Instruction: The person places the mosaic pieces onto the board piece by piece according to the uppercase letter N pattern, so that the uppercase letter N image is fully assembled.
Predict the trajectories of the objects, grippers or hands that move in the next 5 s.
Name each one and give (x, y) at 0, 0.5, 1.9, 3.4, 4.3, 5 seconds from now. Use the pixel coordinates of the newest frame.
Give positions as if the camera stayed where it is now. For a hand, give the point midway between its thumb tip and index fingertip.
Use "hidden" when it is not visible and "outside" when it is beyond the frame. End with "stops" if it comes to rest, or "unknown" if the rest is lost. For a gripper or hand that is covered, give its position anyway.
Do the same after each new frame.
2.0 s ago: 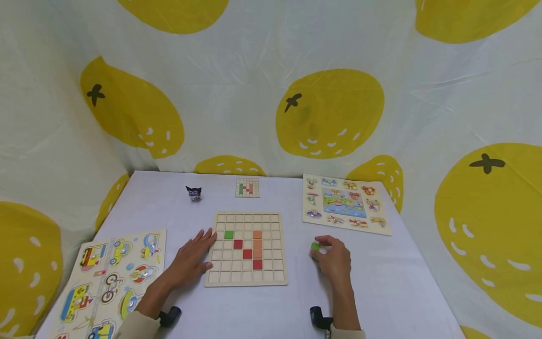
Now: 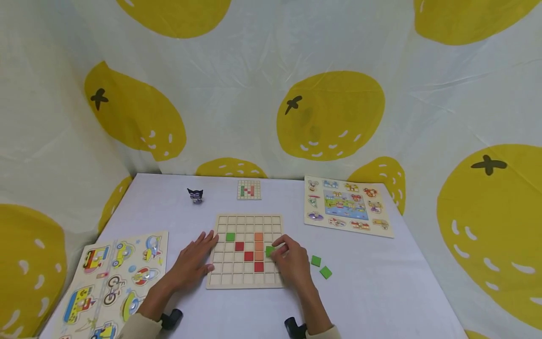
green square mosaic tile: (270, 250) (251, 251) (230, 246) stops
right hand: (278, 251) (260, 251) (238, 245) (264, 247) (317, 257) (319, 266)

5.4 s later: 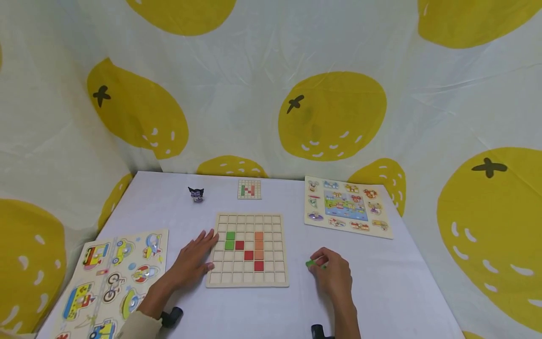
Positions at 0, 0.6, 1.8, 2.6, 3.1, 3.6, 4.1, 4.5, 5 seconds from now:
green square mosaic tile: (311, 264) (286, 259) (237, 256) (227, 257) stops
right hand: (317, 265) (294, 260) (244, 257) (235, 257) (236, 254) (249, 259) (293, 263) (319, 269) (333, 275)

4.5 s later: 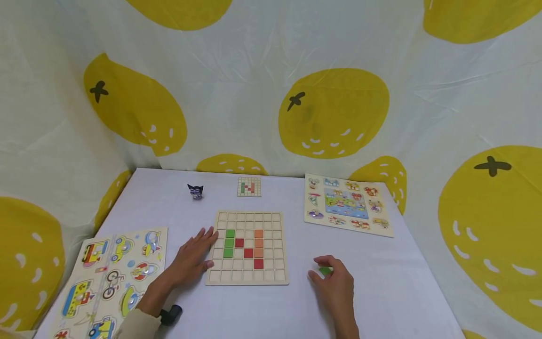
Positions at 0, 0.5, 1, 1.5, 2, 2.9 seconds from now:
green square mosaic tile: (325, 270) (325, 270) (318, 272) (303, 276) (291, 272) hidden
right hand: (319, 267) (333, 274) (324, 276) (310, 276) (297, 272) unknown

